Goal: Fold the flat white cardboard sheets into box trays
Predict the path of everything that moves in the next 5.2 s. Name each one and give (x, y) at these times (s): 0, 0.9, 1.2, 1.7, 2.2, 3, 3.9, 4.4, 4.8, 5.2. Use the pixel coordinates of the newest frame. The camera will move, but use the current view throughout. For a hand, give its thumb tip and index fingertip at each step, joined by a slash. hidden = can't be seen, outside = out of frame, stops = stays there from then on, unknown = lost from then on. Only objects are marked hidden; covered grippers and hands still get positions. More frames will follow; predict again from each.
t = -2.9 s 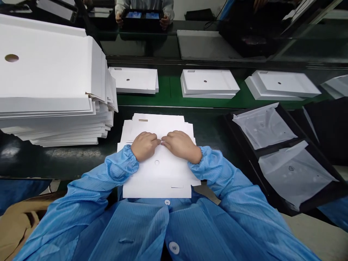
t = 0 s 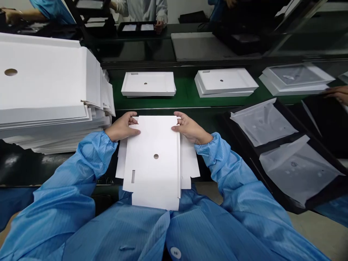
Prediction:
white die-cut cardboard sheet: (156, 157) (152, 158) (152, 164) (152, 165) (152, 163) stops
left hand: (141, 132)/(138, 116) (137, 132)/(140, 131) (146, 149)/(140, 145) (148, 145)/(148, 140) (145, 140)/(147, 141) (145, 136)/(147, 132) (144, 139)/(144, 141) (145, 137)/(144, 138) (144, 133)/(147, 129) (145, 133)/(148, 128)
right hand: (171, 129)/(172, 114) (164, 130)/(161, 128) (158, 149)/(163, 142) (154, 144)/(154, 139) (155, 138)/(155, 140) (153, 136)/(151, 130) (156, 138)/(155, 140) (154, 135)/(153, 137) (152, 133)/(150, 128) (153, 135)/(151, 128)

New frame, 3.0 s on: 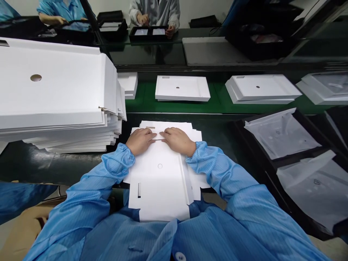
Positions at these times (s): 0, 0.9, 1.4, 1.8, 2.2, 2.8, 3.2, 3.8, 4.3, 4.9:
left hand: (154, 139)/(156, 135) (153, 143)/(152, 145) (154, 141)/(153, 142) (153, 137)/(156, 133) (154, 137)/(157, 131) (153, 136)/(156, 134) (153, 137)/(157, 134) (153, 133)/(155, 129) (152, 135)/(151, 133) (151, 133)/(153, 133)
right hand: (162, 140)/(160, 134) (166, 142)/(165, 144) (164, 140)/(163, 141) (161, 137)/(159, 132) (162, 139)/(161, 132) (162, 136)/(164, 136) (166, 136)/(167, 136) (166, 135)/(164, 131) (165, 132)/(166, 133) (168, 133)/(167, 134)

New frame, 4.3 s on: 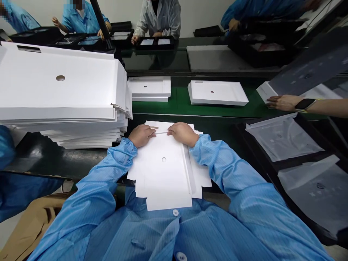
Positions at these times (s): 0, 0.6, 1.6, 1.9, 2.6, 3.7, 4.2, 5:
white die-cut cardboard sheet: (164, 161) (163, 162) (165, 163) (168, 160) (169, 159) (169, 175) (179, 165) (171, 161)
left hand: (155, 134)/(155, 133) (155, 132)/(157, 132) (158, 133)/(160, 134) (156, 131)/(153, 119) (144, 147)/(148, 137) (131, 205)/(134, 204) (154, 153)/(160, 143) (154, 141)/(155, 135)
right hand: (168, 132)/(168, 133) (171, 132)/(170, 134) (172, 134)/(171, 134) (179, 131)/(177, 130) (203, 170)/(199, 164) unknown

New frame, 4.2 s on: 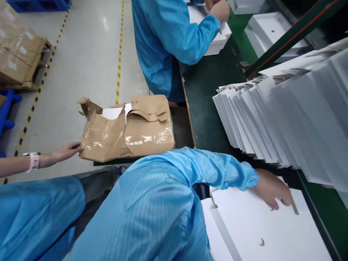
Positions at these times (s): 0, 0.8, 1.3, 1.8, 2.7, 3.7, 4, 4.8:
white die-cut cardboard sheet: (262, 238) (259, 222) (264, 224) (256, 219) (252, 219) (246, 221) (246, 223) (244, 220)
left hand: (260, 193)/(279, 201) (284, 193)/(286, 188) (283, 201)/(292, 195) (279, 193)/(276, 191) (277, 193)/(269, 200) (261, 216)/(267, 217) (266, 224)/(267, 218) (276, 218)/(272, 217)

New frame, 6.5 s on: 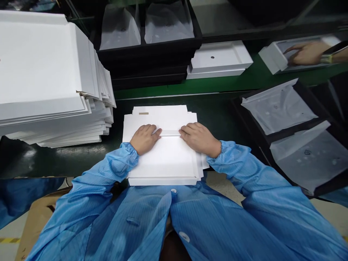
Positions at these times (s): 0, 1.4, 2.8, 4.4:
white die-cut cardboard sheet: (164, 156) (163, 158) (165, 161) (182, 167)
left hand: (159, 137)/(161, 130) (140, 139)/(142, 132) (142, 139)/(146, 138) (153, 146)/(157, 149)
right hand: (182, 136)/(180, 133) (147, 140)/(149, 133) (147, 140)/(150, 142) (168, 152)/(171, 151)

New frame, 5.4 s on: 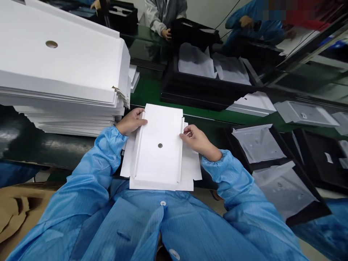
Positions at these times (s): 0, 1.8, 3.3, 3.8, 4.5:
white die-cut cardboard sheet: (160, 146) (164, 157) (159, 153) (157, 158) (158, 162)
left hand: (148, 122)/(148, 112) (149, 127)/(149, 125) (146, 127)/(145, 122) (145, 134)/(150, 126) (153, 145)/(153, 135)
right hand: (179, 134)/(183, 131) (176, 132)/(179, 131) (174, 130)/(176, 129) (171, 134)/(166, 123) (161, 149)/(163, 136)

